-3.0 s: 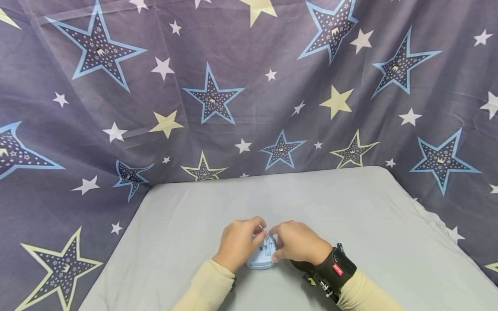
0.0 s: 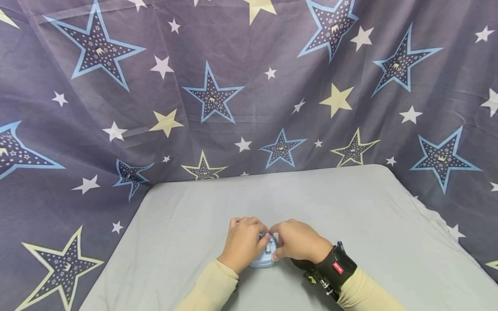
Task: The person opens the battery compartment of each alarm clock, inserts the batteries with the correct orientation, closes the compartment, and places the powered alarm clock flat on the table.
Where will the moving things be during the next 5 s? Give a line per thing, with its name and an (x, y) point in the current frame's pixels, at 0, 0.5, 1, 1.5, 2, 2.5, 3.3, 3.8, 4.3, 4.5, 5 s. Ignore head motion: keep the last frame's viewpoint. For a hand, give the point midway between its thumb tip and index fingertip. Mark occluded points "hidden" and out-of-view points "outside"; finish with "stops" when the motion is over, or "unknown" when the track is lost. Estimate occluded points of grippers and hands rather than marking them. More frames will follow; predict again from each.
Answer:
left hand: (262, 233) (262, 233) (262, 242) (260, 245) (260, 245) (261, 247) (260, 248) stops

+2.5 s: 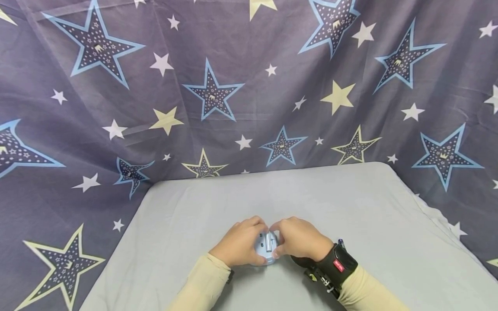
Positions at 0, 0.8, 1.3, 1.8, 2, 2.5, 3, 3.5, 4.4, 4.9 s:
right hand: (265, 242) (265, 241) (265, 241) (265, 242) (265, 243) (265, 245) (265, 243) (265, 244) (279, 221) (275, 227)

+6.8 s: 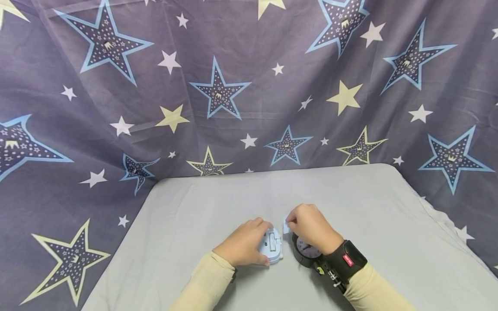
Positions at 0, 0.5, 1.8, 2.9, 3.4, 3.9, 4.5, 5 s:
light blue battery cover: (287, 226) (282, 232) (273, 241) stops
right hand: (280, 222) (277, 228) (268, 238) stops

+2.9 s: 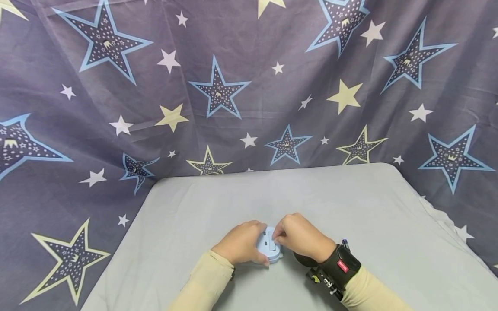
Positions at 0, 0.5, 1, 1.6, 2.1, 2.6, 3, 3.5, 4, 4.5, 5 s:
right hand: (269, 238) (269, 238) (271, 237) (270, 237) (271, 238) (271, 238) (271, 238) (270, 238) (271, 237) (275, 237) (287, 233)

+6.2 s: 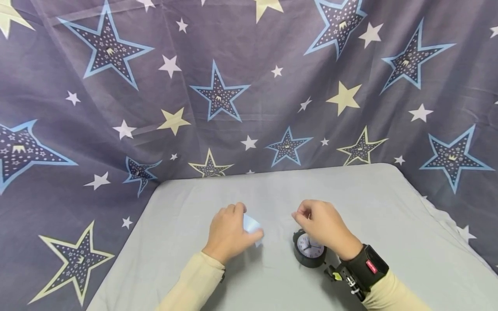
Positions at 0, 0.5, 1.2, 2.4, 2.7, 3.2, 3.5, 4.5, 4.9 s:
light blue square alarm clock: (251, 229) (247, 227) (246, 229) (240, 229) stops
left hand: (245, 221) (239, 220) (238, 220) (246, 214) (263, 216) (292, 229) (301, 234) (311, 247) (311, 245)
right hand: (289, 216) (296, 210) stops

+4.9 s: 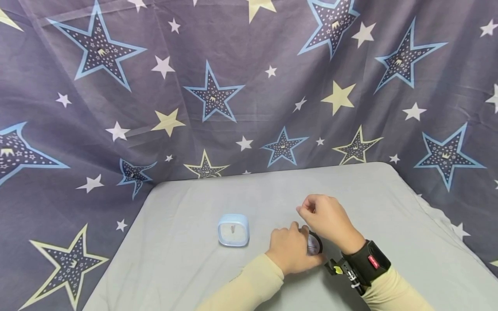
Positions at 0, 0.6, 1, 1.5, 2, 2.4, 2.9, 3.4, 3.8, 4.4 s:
black twin-bell alarm clock: (310, 245) (309, 244) (308, 241) (304, 237) (299, 236) (296, 235) (296, 234) (298, 236) (297, 240) (295, 241)
left hand: (306, 245) (304, 242) (303, 240) (300, 236) (294, 233) (291, 226) (290, 226) (295, 231) (293, 235) (288, 236)

